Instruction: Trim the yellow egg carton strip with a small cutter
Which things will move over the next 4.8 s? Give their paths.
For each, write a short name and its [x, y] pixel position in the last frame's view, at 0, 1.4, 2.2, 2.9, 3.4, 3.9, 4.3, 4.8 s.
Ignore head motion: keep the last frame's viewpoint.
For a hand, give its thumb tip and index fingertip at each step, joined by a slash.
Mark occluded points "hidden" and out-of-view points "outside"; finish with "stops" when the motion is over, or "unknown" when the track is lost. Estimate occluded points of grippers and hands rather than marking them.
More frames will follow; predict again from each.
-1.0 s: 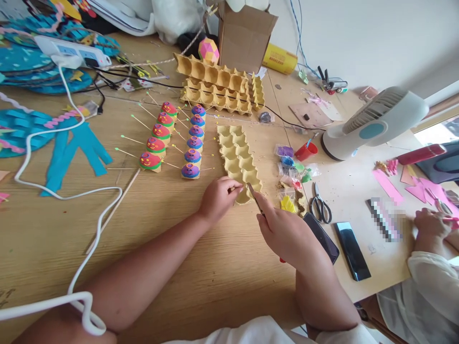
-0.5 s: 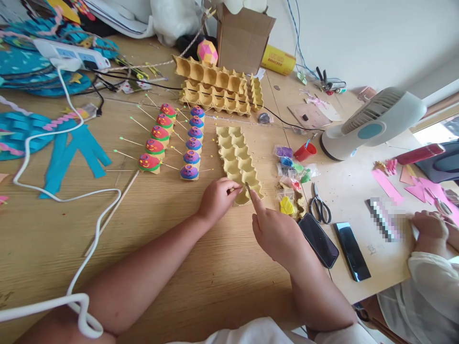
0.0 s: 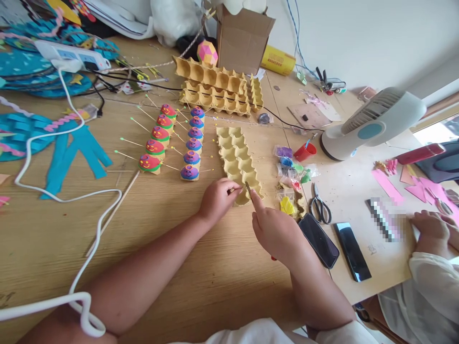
left hand: [242, 188]/[242, 190] [240, 189]/[242, 190] [242, 189]/[243, 190] [240, 189]/[242, 189] [244, 190]/[243, 183] [243, 192]/[243, 179] stops
right hand: [257, 214]/[254, 191] [262, 216]/[257, 190] [262, 218]/[256, 196] [263, 218]/[256, 195] [258, 204]/[256, 181] [255, 205]/[253, 181] stops

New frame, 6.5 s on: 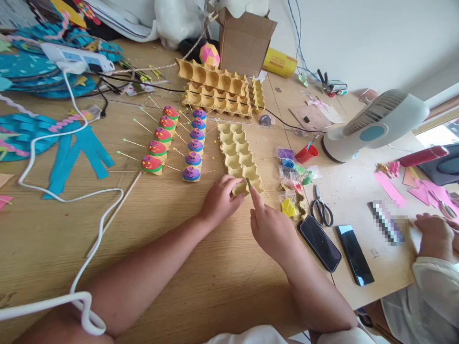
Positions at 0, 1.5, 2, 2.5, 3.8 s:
small red-handled cutter: [252, 192] [254, 195] [257, 196] [257, 199] [255, 201]
left hand: [242, 192]/[244, 180] [244, 196]/[246, 181] [245, 197]/[246, 181] [243, 191]/[246, 185] [242, 190]/[243, 190]
right hand: [254, 211]/[253, 188] [260, 215]/[256, 193] [263, 209]/[256, 186] [264, 214]/[259, 190] [266, 221]/[258, 198]

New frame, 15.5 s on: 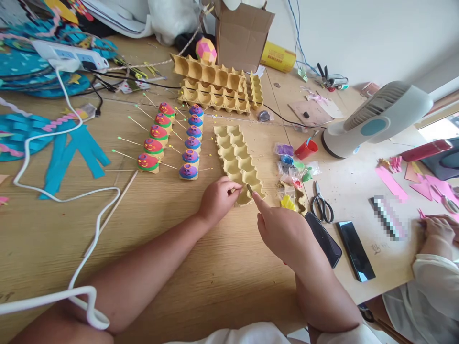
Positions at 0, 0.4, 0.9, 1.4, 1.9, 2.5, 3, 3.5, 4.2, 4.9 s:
small red-handled cutter: [253, 197] [254, 200] [253, 199] [255, 196] [252, 194] [252, 195] [252, 193] [267, 193] [254, 197] [252, 194]
right hand: [264, 216]/[257, 194] [263, 218]/[256, 195] [266, 219]/[258, 196] [264, 213]/[257, 190] [260, 212]/[255, 190] [260, 212]/[254, 191] [258, 211]/[255, 190] [271, 206]/[265, 178] [261, 213]/[255, 190] [257, 213]/[255, 190]

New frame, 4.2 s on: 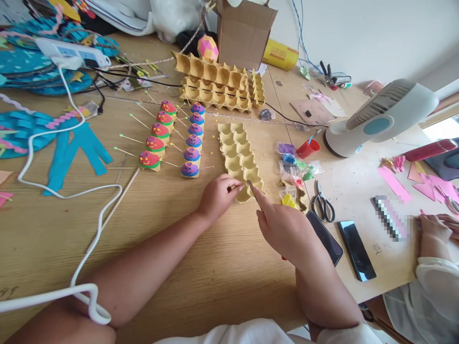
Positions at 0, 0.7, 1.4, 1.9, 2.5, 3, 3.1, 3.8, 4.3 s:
small red-handled cutter: [255, 196] [252, 192] [253, 194] [265, 193] [252, 192] [250, 190] [252, 192] [252, 190] [258, 194]
right hand: [262, 212]/[256, 188] [258, 211]/[256, 189] [255, 211]/[254, 189] [267, 207]/[262, 181] [258, 211]/[256, 186] [256, 211]/[254, 187] [256, 212]/[253, 188] [255, 202]/[252, 181] [269, 218]/[260, 190]

